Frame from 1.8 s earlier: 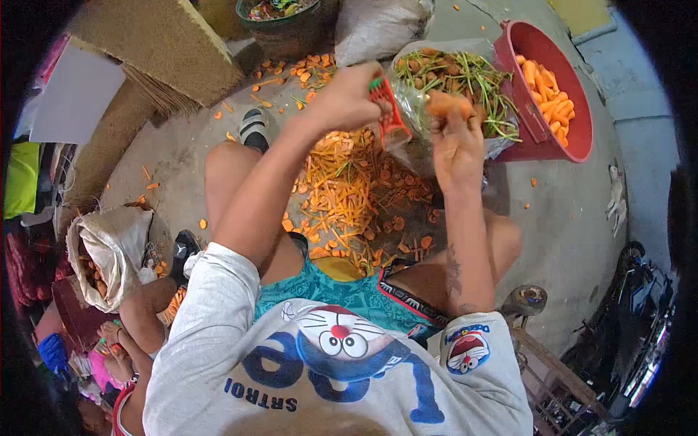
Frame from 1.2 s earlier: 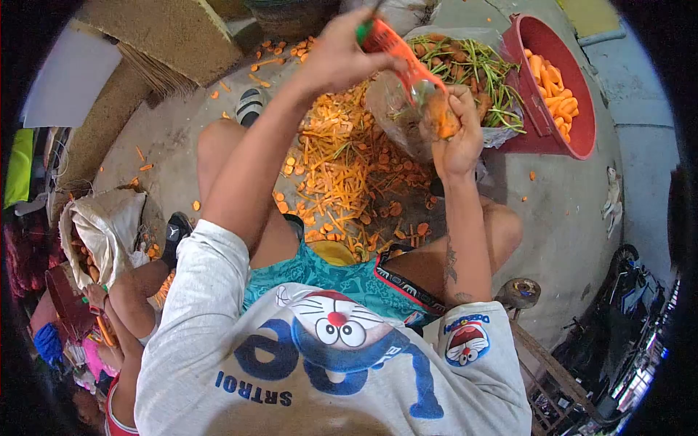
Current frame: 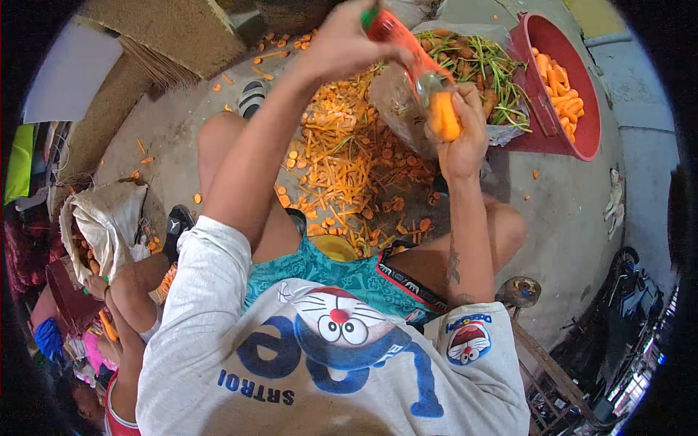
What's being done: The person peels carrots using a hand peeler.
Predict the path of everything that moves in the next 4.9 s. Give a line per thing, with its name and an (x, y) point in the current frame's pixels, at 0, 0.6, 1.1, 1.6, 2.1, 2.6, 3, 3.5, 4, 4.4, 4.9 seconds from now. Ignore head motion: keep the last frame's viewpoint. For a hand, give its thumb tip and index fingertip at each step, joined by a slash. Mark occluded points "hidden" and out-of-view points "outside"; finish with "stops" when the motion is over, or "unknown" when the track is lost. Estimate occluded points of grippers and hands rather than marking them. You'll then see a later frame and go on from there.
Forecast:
orange hand peeler: (406, 49) (431, 83) (398, 38) (426, 75) (416, 56) (416, 52) (405, 41) (435, 84) (394, 33) (414, 110) (375, 116)
green-handled knife: (370, 16) (398, 50) (356, 13) (389, 41) (378, 34) (373, 24) (359, 19) (395, 57) (354, 14) (419, 73) (389, 67)
short carrot: (444, 116) (455, 113) (455, 109) (457, 118) (461, 112) (459, 117) (457, 111) (460, 116) (457, 105) (455, 89) (451, 89)
left hand: (412, 56)/(393, 28) (426, 82)/(412, 48) (416, 62)/(398, 36) (424, 72)/(411, 43) (421, 75)/(408, 42) (419, 63)/(403, 32) (412, 55)/(396, 28) (430, 80)/(414, 53) (399, 42)/(378, 19) (410, 84)/(399, 66) (391, 83)/(375, 72)
right hand: (462, 96)/(451, 89) (472, 95)/(459, 91) (469, 94)/(457, 92) (470, 98)/(460, 96) (473, 98)/(463, 94) (475, 103)/(463, 93) (472, 100)/(460, 94) (474, 99)/(463, 94) (475, 95)/(464, 86) (463, 96)/(461, 83) (460, 101)/(464, 86)

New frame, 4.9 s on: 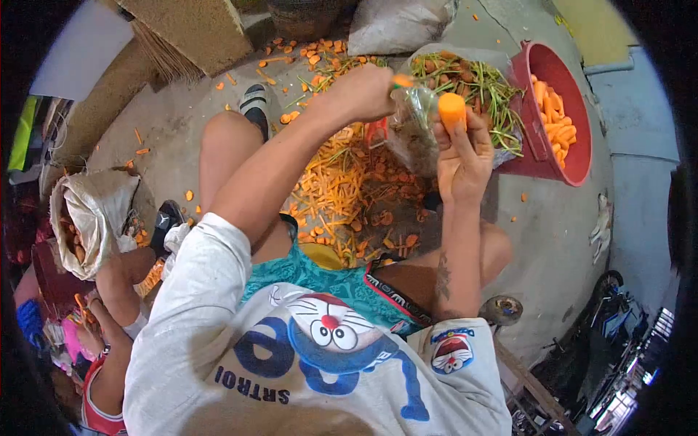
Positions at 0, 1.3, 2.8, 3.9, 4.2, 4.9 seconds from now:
orange hand peeler: (376, 131) (363, 106) (414, 81) (414, 66) (431, 103) (443, 128)
green-handled knife: (395, 85) (372, 70) (382, 50) (371, 37) (394, 74) (407, 95)
long carrot: hidden (460, 113) (465, 127) (454, 136) (457, 134) (460, 127)
left hand: (395, 101)/(381, 89) (365, 83)/(358, 68) (423, 95)/(407, 67) (419, 76)/(397, 46) (423, 97)/(416, 67) (437, 111)/(426, 84)
right hand: (460, 124)/(465, 111) (454, 125)/(461, 113) (478, 116)/(465, 98) (469, 123)/(451, 99) stops

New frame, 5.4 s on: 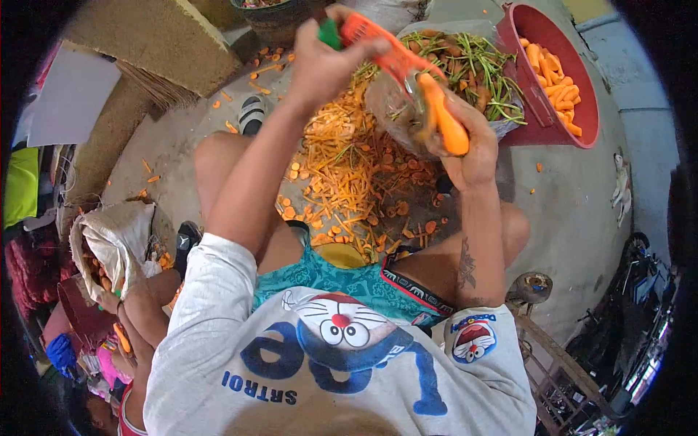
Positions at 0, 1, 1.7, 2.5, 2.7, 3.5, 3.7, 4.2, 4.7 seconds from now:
orange hand peeler: (389, 53) (422, 103) (426, 108) (370, 45) (385, 103) (355, 129) (357, 127) (338, 113) (328, 99)
green-handled knife: (329, 32) (366, 75) (372, 85) (325, 34) (383, 73) (368, 79) (371, 77) (344, 62) (333, 56)
long carrot: (444, 116) (449, 107) (452, 106) (434, 112) (456, 109) (571, 87) hidden hidden hidden
left hand: (389, 49)/(371, 38) (418, 85)/(399, 63) (413, 74)/(394, 56) (367, 37)/(346, 25) (386, 81)/(377, 68) (357, 92)/(349, 84) (360, 90)/(353, 81) (333, 76)/(328, 63) (326, 71)/(320, 59)
right hand: (457, 100)/(430, 84) (461, 101)/(439, 85) (464, 96)/(438, 80) (463, 99)/(447, 75) (468, 92)/(451, 84) (583, 102)/(563, 75) (501, 81)/(497, 76) (403, 132)/(408, 123) (447, 96)/(436, 87)

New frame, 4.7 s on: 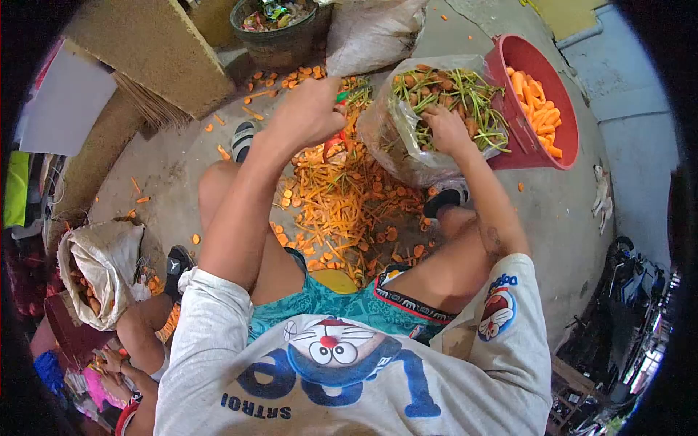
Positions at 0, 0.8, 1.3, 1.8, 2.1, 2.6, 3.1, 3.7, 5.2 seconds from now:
orange hand peeler: (336, 136) (389, 141) (386, 146) (394, 104) (408, 123) (373, 75) (412, 129) (375, 78) (380, 90)
green-handled knife: (342, 96) (392, 109) (376, 109) (347, 78) (371, 85) (324, 59) (374, 102) (326, 60) (329, 72)
thick notched carrot: (432, 111) (451, 114) (457, 118) (431, 143) (429, 154) (432, 149) (440, 144) (433, 150) (440, 151)
left hand: (336, 110)/(330, 97) (386, 125)/(378, 112) (392, 124)/(381, 108) (390, 89)/(378, 88) (403, 103)/(393, 97) (381, 73)/(368, 72) (409, 113)/(401, 102) (382, 75)/(371, 70) (382, 84)/(370, 79)
right hand: (437, 130)/(428, 121) (444, 116)/(448, 102) (475, 125)/(464, 107) (447, 133)/(430, 119) (445, 134)/(427, 119) (450, 138)/(428, 124) (455, 135)/(432, 117) (450, 142)/(423, 131) (455, 138)/(425, 127)

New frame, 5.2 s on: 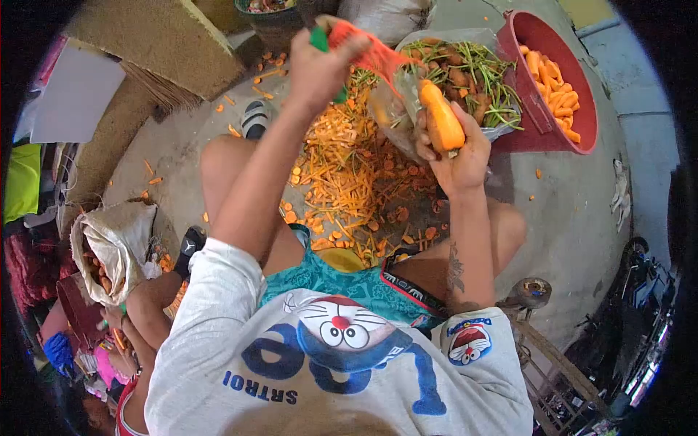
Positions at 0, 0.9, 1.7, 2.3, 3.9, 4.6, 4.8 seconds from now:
orange hand peeler: (373, 54) (406, 80) (374, 42) (393, 63) (185, 54) (331, 24) (362, 52)
green-handled knife: (318, 38) (351, 53) (310, 33) (332, 37) (171, 67) (282, 17) (326, 35)
thick notched carrot: (441, 117) (446, 126) (442, 120) hidden (315, 80) (407, 89) (435, 104)
left hand: (374, 48)/(362, 44) (398, 60)/(385, 52) (371, 39)/(357, 34) (378, 42)/(367, 37) (208, 43)/(209, 47) (320, 13)/(311, 14) (346, 33)/(337, 29)
right hand: (457, 103)/(424, 91) (466, 107)/(437, 90) (466, 111)/(436, 91) (481, 101)/(453, 91) (315, 77)/(313, 82) (427, 72)/(399, 61) (453, 95)/(427, 89)

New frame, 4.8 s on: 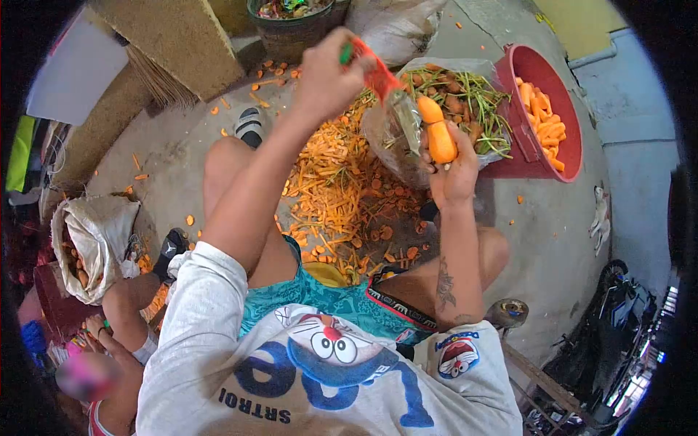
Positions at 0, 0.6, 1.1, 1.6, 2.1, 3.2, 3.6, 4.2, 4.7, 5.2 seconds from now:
orange hand peeler: (377, 74) (408, 180) (383, 181) (380, 180) (378, 166) (383, 176) (385, 154) (361, 122) (344, 110) (344, 112)
green-handled knife: (346, 52) (428, 148) (419, 144) (418, 141) (406, 124) (416, 139) (405, 113) (369, 75) (346, 64) (347, 68)
thick notched carrot: (437, 131) (448, 144) (439, 146) (437, 147) (469, 154) (445, 150) (511, 148) hidden hidden hidden
left hand: (365, 53)/(357, 48) (411, 155)/(411, 138) (402, 151)/(395, 144) (404, 153)/(394, 148) (396, 139)/(386, 133) (404, 148)/(400, 134) (396, 125)/(387, 115) (365, 84)/(357, 76) (345, 71)/(335, 65) (343, 75)/(334, 69)
right hand: (456, 124)/(431, 116) (464, 145)/(442, 146) (451, 147)/(433, 148) (450, 148)/(433, 150) (489, 144)/(471, 140) (460, 147)/(443, 144) (532, 148)/(516, 135) (390, 135)/(393, 126) (442, 80)/(452, 73) (437, 95)/(451, 94)

